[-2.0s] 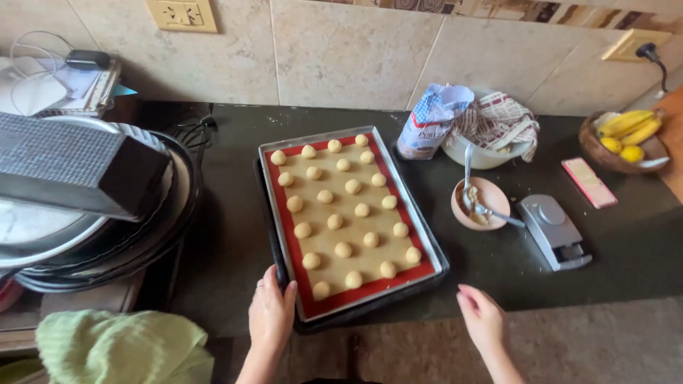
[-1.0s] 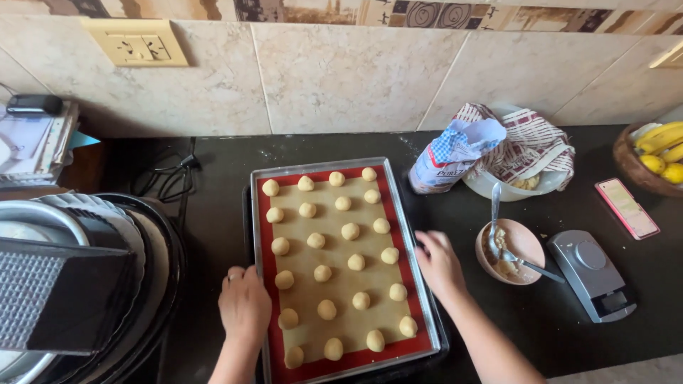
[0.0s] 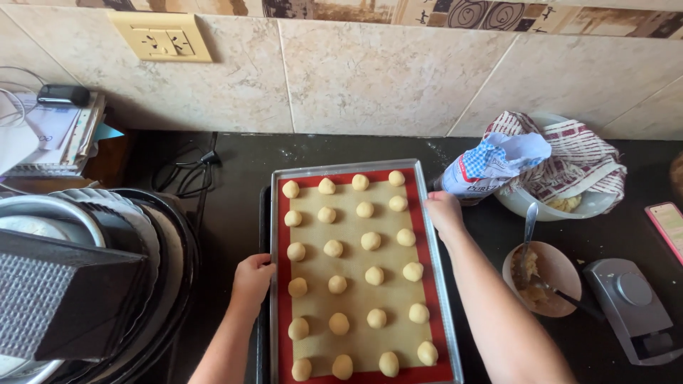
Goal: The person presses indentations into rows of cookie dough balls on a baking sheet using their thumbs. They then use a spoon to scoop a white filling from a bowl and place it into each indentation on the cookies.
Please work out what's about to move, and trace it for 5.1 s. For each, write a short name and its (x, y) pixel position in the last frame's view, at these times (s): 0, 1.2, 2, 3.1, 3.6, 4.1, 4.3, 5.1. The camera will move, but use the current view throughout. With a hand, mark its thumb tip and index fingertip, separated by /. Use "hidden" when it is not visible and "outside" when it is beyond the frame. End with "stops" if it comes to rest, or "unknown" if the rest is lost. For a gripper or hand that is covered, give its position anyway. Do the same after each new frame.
silver baking tray with cookie dough: (357, 272) (399, 293) (386, 286) (389, 278) stops
left hand: (273, 264)/(269, 257) (308, 297)/(306, 295) (318, 269)/(311, 250) (328, 274)/(315, 252) (320, 276)/(313, 252) stops
right hand: (425, 204)/(429, 198) (442, 206)/(440, 191) (324, 228)/(327, 203) (318, 218)/(321, 201) (344, 226)/(352, 199) (340, 223)/(350, 195) (371, 198)/(366, 186) (389, 197)/(385, 188)

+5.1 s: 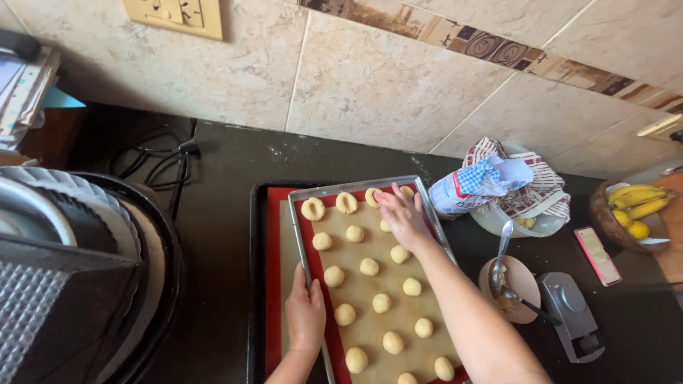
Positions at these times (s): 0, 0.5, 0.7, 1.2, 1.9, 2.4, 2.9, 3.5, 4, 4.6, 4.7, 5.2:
right hand: (383, 205)/(375, 197) (402, 210)/(404, 190) (398, 207)/(402, 189) (338, 278)/(328, 236) (347, 251)/(328, 239) (351, 269)/(351, 231) (398, 243)/(394, 224) (388, 241)/(387, 222) (414, 232)/(417, 213) (446, 234)/(433, 223) (444, 257)/(436, 240) (428, 267)/(427, 246)

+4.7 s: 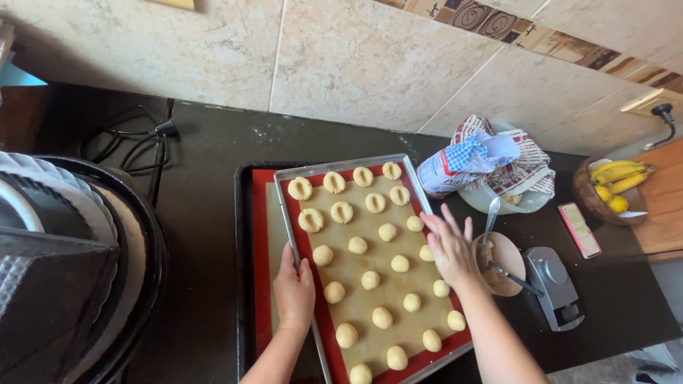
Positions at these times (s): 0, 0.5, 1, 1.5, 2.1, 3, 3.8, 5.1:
silver baking tray with cookie dough: (369, 262) (370, 266) (370, 263) (371, 263) (372, 266) (373, 265) (383, 277) (382, 269)
left hand: (302, 262)/(288, 243) (302, 263)/(289, 244) (303, 260)/(293, 239) (305, 261)/(289, 239) (305, 260)/(290, 239) (304, 262)/(302, 245) (328, 335)/(314, 302) (327, 327)/(304, 300)
right hand: (431, 232)/(422, 217) (415, 243)/(414, 223) (389, 258)/(390, 229) (361, 281)/(360, 243) (333, 292)/(330, 249) (414, 296)/(412, 262) (420, 293)/(409, 273) (389, 330)/(377, 289)

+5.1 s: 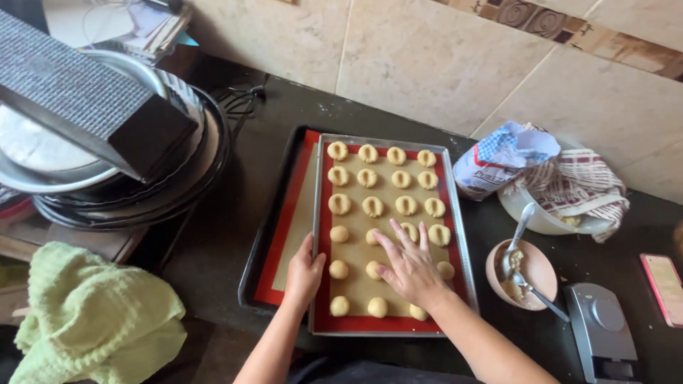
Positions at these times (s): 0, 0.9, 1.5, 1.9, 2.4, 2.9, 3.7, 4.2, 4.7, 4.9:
right hand: (374, 269)/(374, 233) (347, 258)/(346, 231) (349, 264)/(345, 237) (334, 316)/(330, 266) (380, 312)/(372, 271) (374, 303)/(370, 269) (415, 298)/(404, 270) (437, 300)/(442, 266) (470, 313)/(461, 286) (454, 343)/(457, 303)

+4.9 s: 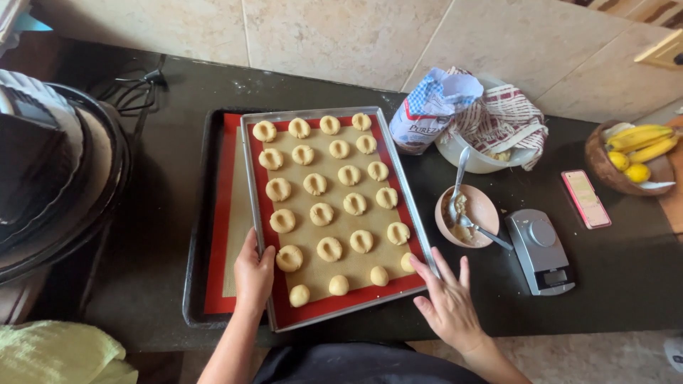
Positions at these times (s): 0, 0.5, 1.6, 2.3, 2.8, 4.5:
left hand: (271, 248)/(262, 224) (270, 247)/(261, 225) (270, 248)/(259, 224) (269, 249)/(256, 226) (272, 247)/(259, 226) (349, 284)/(347, 278)
right hand: (415, 299)/(412, 260) (411, 292)/(407, 263) (343, 332)/(334, 285) (323, 340)/(308, 293) (305, 338)/(295, 298) (502, 213)/(497, 204)

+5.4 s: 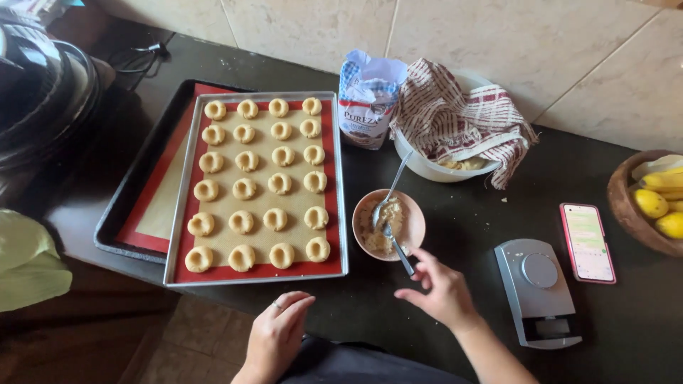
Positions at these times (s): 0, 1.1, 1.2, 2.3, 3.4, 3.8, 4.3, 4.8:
dark-handled small spoon: (398, 250) (404, 269) (405, 272) (398, 256) (353, 231) stops
left hand: (301, 309)/(313, 300) (232, 285)/(241, 279) (225, 280)/(234, 274) (299, 251)/(303, 218) (310, 249)/(315, 217) (311, 245)/(317, 212) (311, 249)/(318, 215) (305, 245)/(319, 213)
right hand: (396, 296)/(411, 249) (419, 277)/(416, 270) (418, 279)/(417, 272) (417, 266)/(414, 260) (364, 227)/(362, 226) (368, 230)/(365, 230) stops

